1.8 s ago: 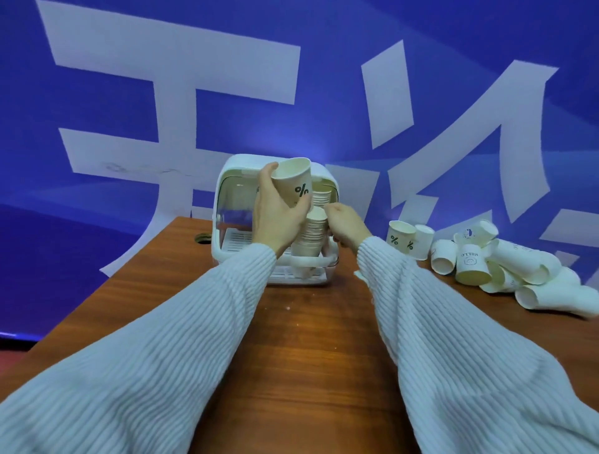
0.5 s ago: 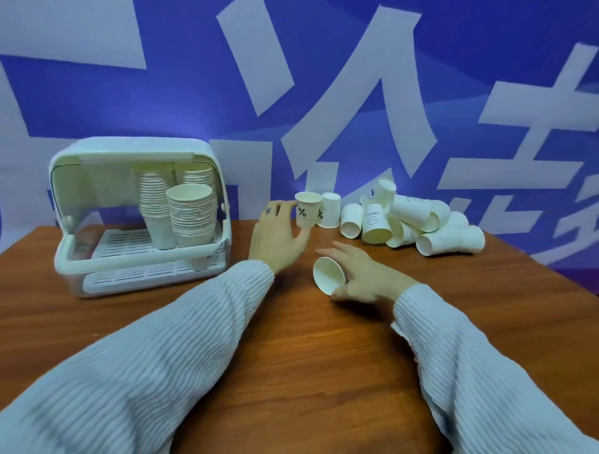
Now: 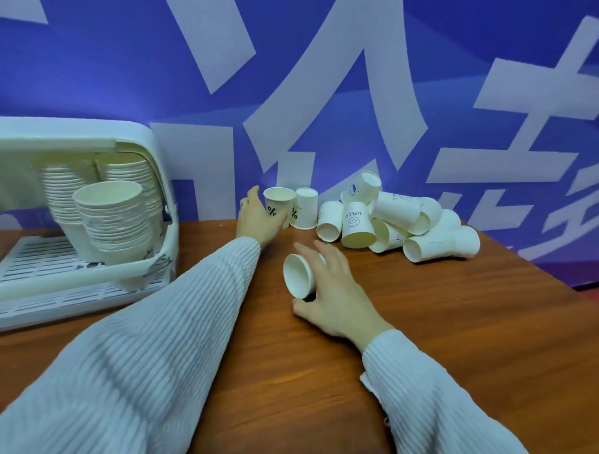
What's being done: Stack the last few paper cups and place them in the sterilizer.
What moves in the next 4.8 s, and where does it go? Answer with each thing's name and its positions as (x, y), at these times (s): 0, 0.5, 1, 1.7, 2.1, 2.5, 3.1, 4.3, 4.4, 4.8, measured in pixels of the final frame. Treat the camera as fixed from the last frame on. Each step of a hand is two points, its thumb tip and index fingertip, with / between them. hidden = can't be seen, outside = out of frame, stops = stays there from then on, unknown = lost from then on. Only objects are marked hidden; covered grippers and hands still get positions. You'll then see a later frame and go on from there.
white paper cup: (302, 275) (306, 261) (214, 176) (101, 206) hidden hidden hidden hidden hidden hidden
white paper cup with percent sign: (279, 206) (270, 213) (75, 137) outside (87, 169) (102, 201) (87, 196) stops
HELLO smiley paper cup: (357, 225) (357, 225) (357, 225) (357, 225) (357, 225) (357, 225) (357, 225) (358, 219) (357, 220) (347, 238)
left hand: (286, 211)/(255, 187) (286, 214)/(258, 199) (112, 148)/(47, 108) (8, 157)/outside (103, 179)/(74, 139) (112, 205)/(88, 166) (314, 248)/(301, 224) (368, 231)/(345, 216) (365, 232)/(344, 217) (352, 235)/(335, 220)
right hand: (293, 304)/(296, 242) (301, 285)/(308, 238) (190, 165)/(255, 123) (76, 226)/(119, 170) (92, 229)/(112, 188) (105, 243)/(148, 169) (352, 244)/(364, 221) (417, 215)/(412, 215) (417, 215)/(410, 219) (413, 228)/(405, 234)

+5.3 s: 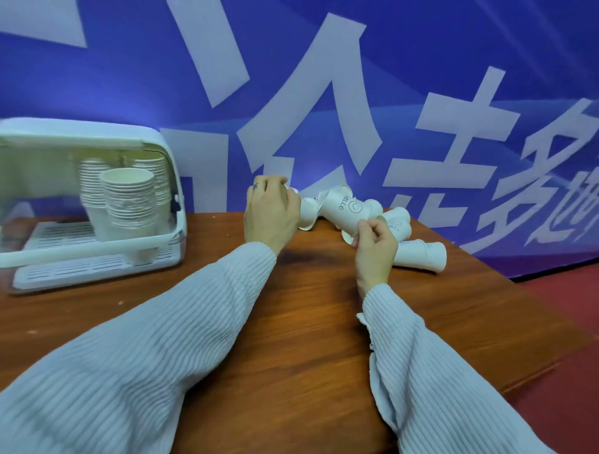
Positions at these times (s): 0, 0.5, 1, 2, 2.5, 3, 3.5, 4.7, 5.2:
HELLO smiley paper cup: (285, 201) (152, 155) (33, 139) (125, 150) hidden hidden hidden hidden hidden
HELLO smiley paper cup: (345, 212) (218, 158) (117, 147) hidden hidden hidden hidden hidden hidden
stack of paper cups: (132, 213) (132, 213) (132, 213) (132, 213) (129, 205) (34, 193) (45, 202) hidden hidden
paper cup with blue logo: (410, 254) (410, 254) (410, 254) (410, 254) (410, 254) (410, 254) (410, 254) (410, 254) (397, 254)
white paper cup with small print: (434, 257) (434, 257) (434, 257) (434, 257) (434, 257) (434, 257) (434, 257) (434, 257) (423, 250)
left hand: (288, 189)/(284, 181) (140, 123)/(125, 121) (2, 104)/outside (135, 144)/(133, 148) (150, 206)/(99, 164) (63, 196)/outside (73, 195)/(9, 180) (382, 266)/(373, 243) (396, 268)/(392, 237)
right hand: (362, 224)/(356, 234) (243, 168)/(235, 175) (133, 135)/(132, 137) (195, 169)/(193, 157) (191, 208)/(188, 196) (191, 214)/(187, 203) (199, 230)/(193, 217) (434, 258)/(439, 243) (428, 258)/(433, 239)

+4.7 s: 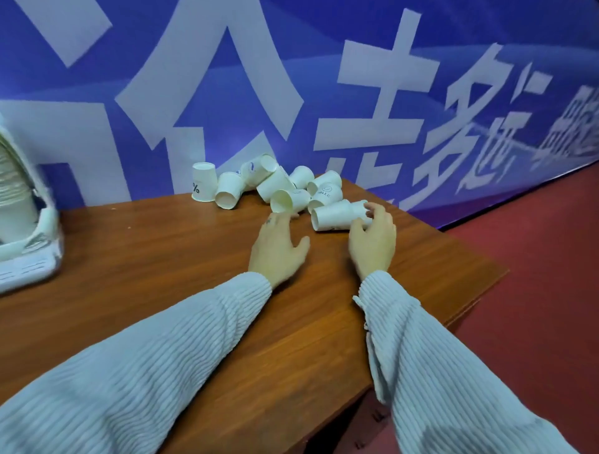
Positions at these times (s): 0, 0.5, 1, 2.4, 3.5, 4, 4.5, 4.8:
paper cup with blue logo: (331, 217) (332, 219) (267, 215) outside outside stops
white paper cup with small print: (359, 213) (352, 213) (296, 206) outside stops
white paper cup with percent sign: (204, 182) (204, 182) (204, 182) (204, 182) (204, 182) (206, 178) (204, 181) (186, 180)
paper cup with blue logo: (229, 189) (229, 189) (229, 189) (229, 189) (229, 189) (226, 189) (224, 197) (223, 201)
left hand: (306, 236)/(296, 214) (327, 235)/(320, 203) (262, 236)/(261, 198) outside (194, 222)/(181, 200) (203, 185)/(195, 165) (210, 180)/(193, 170) (195, 176)/(169, 159)
right hand: (360, 220)/(364, 203) (357, 220)/(361, 200) (305, 217)/(302, 198) outside (217, 216)/(214, 206) (224, 187)/(228, 178) (221, 193)/(230, 178) (231, 199)/(233, 178)

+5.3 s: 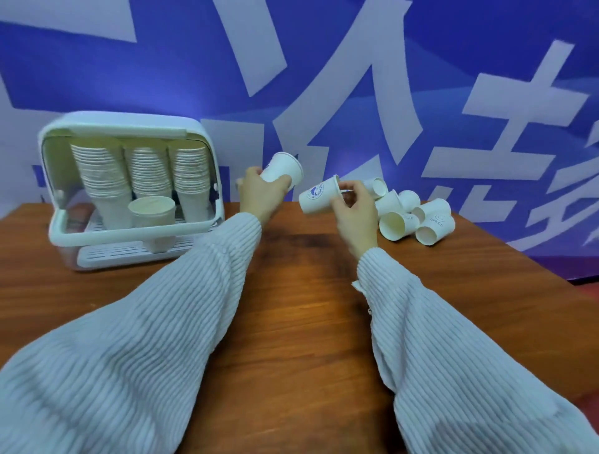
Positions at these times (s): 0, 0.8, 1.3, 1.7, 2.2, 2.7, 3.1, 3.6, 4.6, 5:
white paper cup with percent sign: (281, 172) (94, 151) (86, 156) (156, 202) (149, 206) (149, 206) hidden hidden hidden hidden
paper cup with blue logo: (320, 196) (137, 181) (140, 210) hidden hidden hidden hidden hidden hidden hidden
white paper cup with dark print: (398, 225) (398, 225) (398, 225) (398, 225) (398, 225) (398, 225) (398, 225) (397, 223) (218, 171) (83, 160)
HELLO smiley paper cup: (435, 228) (435, 228) (435, 228) (435, 228) (435, 228) (435, 228) (433, 229) (426, 234) (274, 181) (158, 165)
left hand: (286, 179)/(266, 173) (85, 150)/(75, 146) (105, 175)/(63, 141) (168, 206)/(144, 183) (233, 208)/(224, 187) (377, 237)/(370, 215) (414, 232)/(398, 225) (403, 229)/(398, 231) (202, 159)/(201, 167) (52, 151)/(59, 156)
right hand: (336, 198)/(335, 189) (162, 171)/(144, 165) (161, 199)/(145, 192) (187, 193)/(179, 184) (244, 209)/(239, 201) (412, 235)/(408, 223) (452, 227)/(455, 217) (449, 226)/(451, 218) (295, 176)/(293, 170) (167, 159)/(161, 157)

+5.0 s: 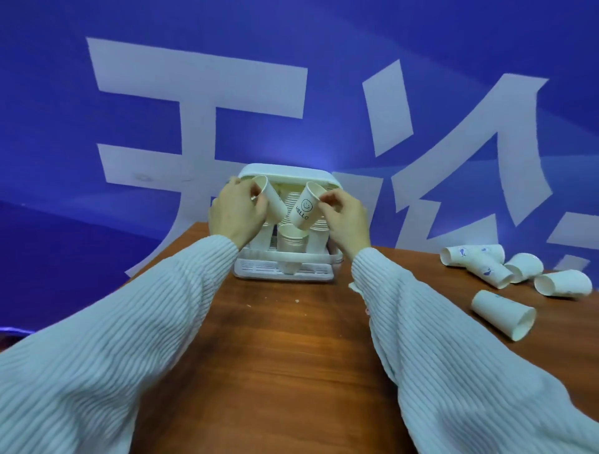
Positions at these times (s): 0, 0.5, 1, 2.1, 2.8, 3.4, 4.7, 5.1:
white paper cup with dark print: (269, 199) (272, 204) (292, 232) (298, 230) (298, 230) hidden hidden hidden
HELLO smiley paper cup: (307, 206) (289, 237) hidden hidden hidden hidden hidden hidden
plain white paper cup: (504, 315) (504, 315) hidden (471, 278) (457, 273) (336, 203) (296, 228) (293, 225)
paper cup with blue logo: (490, 270) (490, 270) (490, 270) (496, 267) (481, 282) (386, 210) hidden hidden
left hand: (259, 192)/(258, 196) (259, 197)/(259, 200) (294, 232)/(290, 236) (472, 298)/(457, 267) (465, 292)/(445, 263) (350, 212)/(318, 188) (311, 233)/(297, 214) (332, 232)/(347, 203)
right hand: (322, 203)/(318, 201) (299, 236)/(283, 233) (338, 225)/(329, 221) (511, 287)/(510, 276) (475, 282)/(489, 263) (392, 211)/(393, 220) (321, 225)/(327, 206) (360, 236)/(365, 221)

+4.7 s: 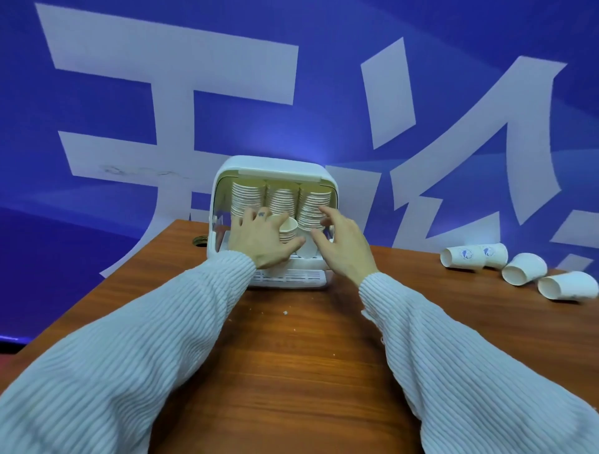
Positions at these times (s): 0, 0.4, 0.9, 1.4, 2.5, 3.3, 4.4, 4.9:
paper cup with blue logo: (462, 257) (462, 257) (462, 257) (473, 254) (467, 267) (260, 187) (283, 190) (291, 226)
white paper cup with black mark: (568, 286) (568, 286) (568, 286) (568, 283) (567, 300) (315, 194) (285, 225) hidden
left hand: (302, 236)/(286, 213) (326, 236)/(343, 204) (470, 285)/(479, 254) (484, 274)/(484, 257) (483, 281)/(459, 253) (275, 196)/(241, 174) (295, 201)/(272, 166) (310, 233)/(285, 206)
right hand: (313, 227)/(321, 206) (357, 240)/(363, 222) (513, 289)/(515, 278) (574, 282)/(588, 276) (582, 310)/(577, 302) (334, 197)/(328, 189) (322, 224)/(320, 206) (335, 233)/(333, 217)

